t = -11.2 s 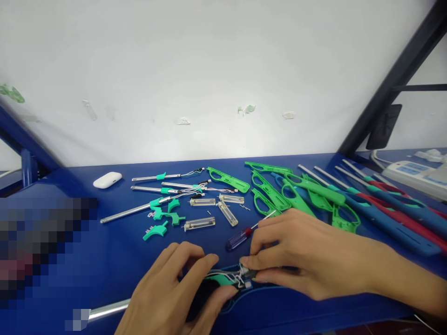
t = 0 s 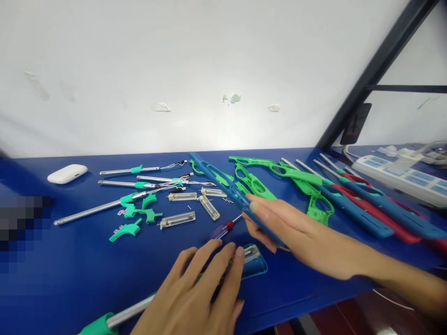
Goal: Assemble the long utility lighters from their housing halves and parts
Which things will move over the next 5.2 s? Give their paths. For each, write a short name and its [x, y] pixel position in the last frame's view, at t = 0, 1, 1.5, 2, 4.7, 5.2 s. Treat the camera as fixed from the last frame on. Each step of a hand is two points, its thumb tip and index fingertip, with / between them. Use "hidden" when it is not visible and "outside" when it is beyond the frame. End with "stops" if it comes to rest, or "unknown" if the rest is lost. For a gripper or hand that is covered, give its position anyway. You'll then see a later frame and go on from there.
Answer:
blue housing half: [239, 198] [229, 208] [224, 215] [216, 249] [229, 219] [213, 255]
left hand: [237, 291]/[244, 257] [206, 283]/[238, 267] [200, 282]/[235, 266] [206, 280]/[234, 264] unknown
right hand: [243, 209]/[253, 245] [238, 218]/[254, 235] [235, 230]/[255, 242] [238, 244]/[252, 265] [247, 228]/[229, 229] [238, 248]/[211, 228]

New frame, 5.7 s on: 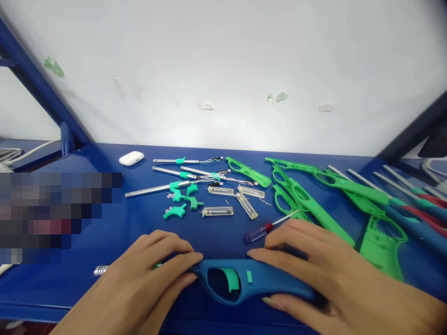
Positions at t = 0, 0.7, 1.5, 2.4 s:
blue lighter body with metal nozzle: [227, 282] [227, 282] [232, 269] [236, 265]
blue housing half: [255, 278] [252, 279] [252, 264] [258, 260]
right hand: [263, 293]/[252, 264] [265, 296]/[246, 262] [273, 285]/[253, 255] [286, 274]/[264, 254]

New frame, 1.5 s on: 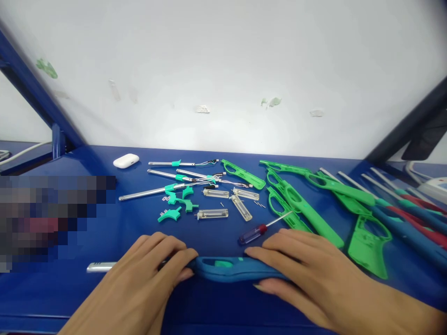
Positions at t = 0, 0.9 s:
left hand: [170, 269]/[198, 262] [173, 264]/[191, 252]
right hand: [265, 286]/[247, 257] [278, 274]/[257, 256]

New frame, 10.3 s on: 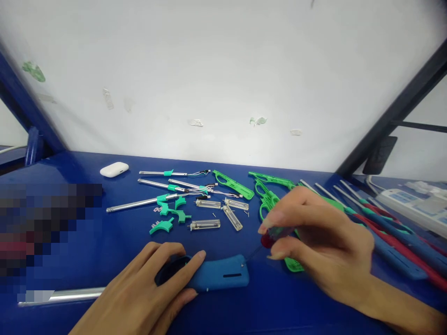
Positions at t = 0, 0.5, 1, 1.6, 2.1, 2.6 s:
screwdriver with purple and red handle: [268, 239] [268, 237] [270, 242] [267, 240] [265, 249] [273, 241]
right hand: [264, 248]/[266, 218] [273, 225]/[261, 217] [277, 246]/[251, 229] [282, 237]/[259, 230] [289, 239]/[275, 261] [268, 239]/[262, 228]

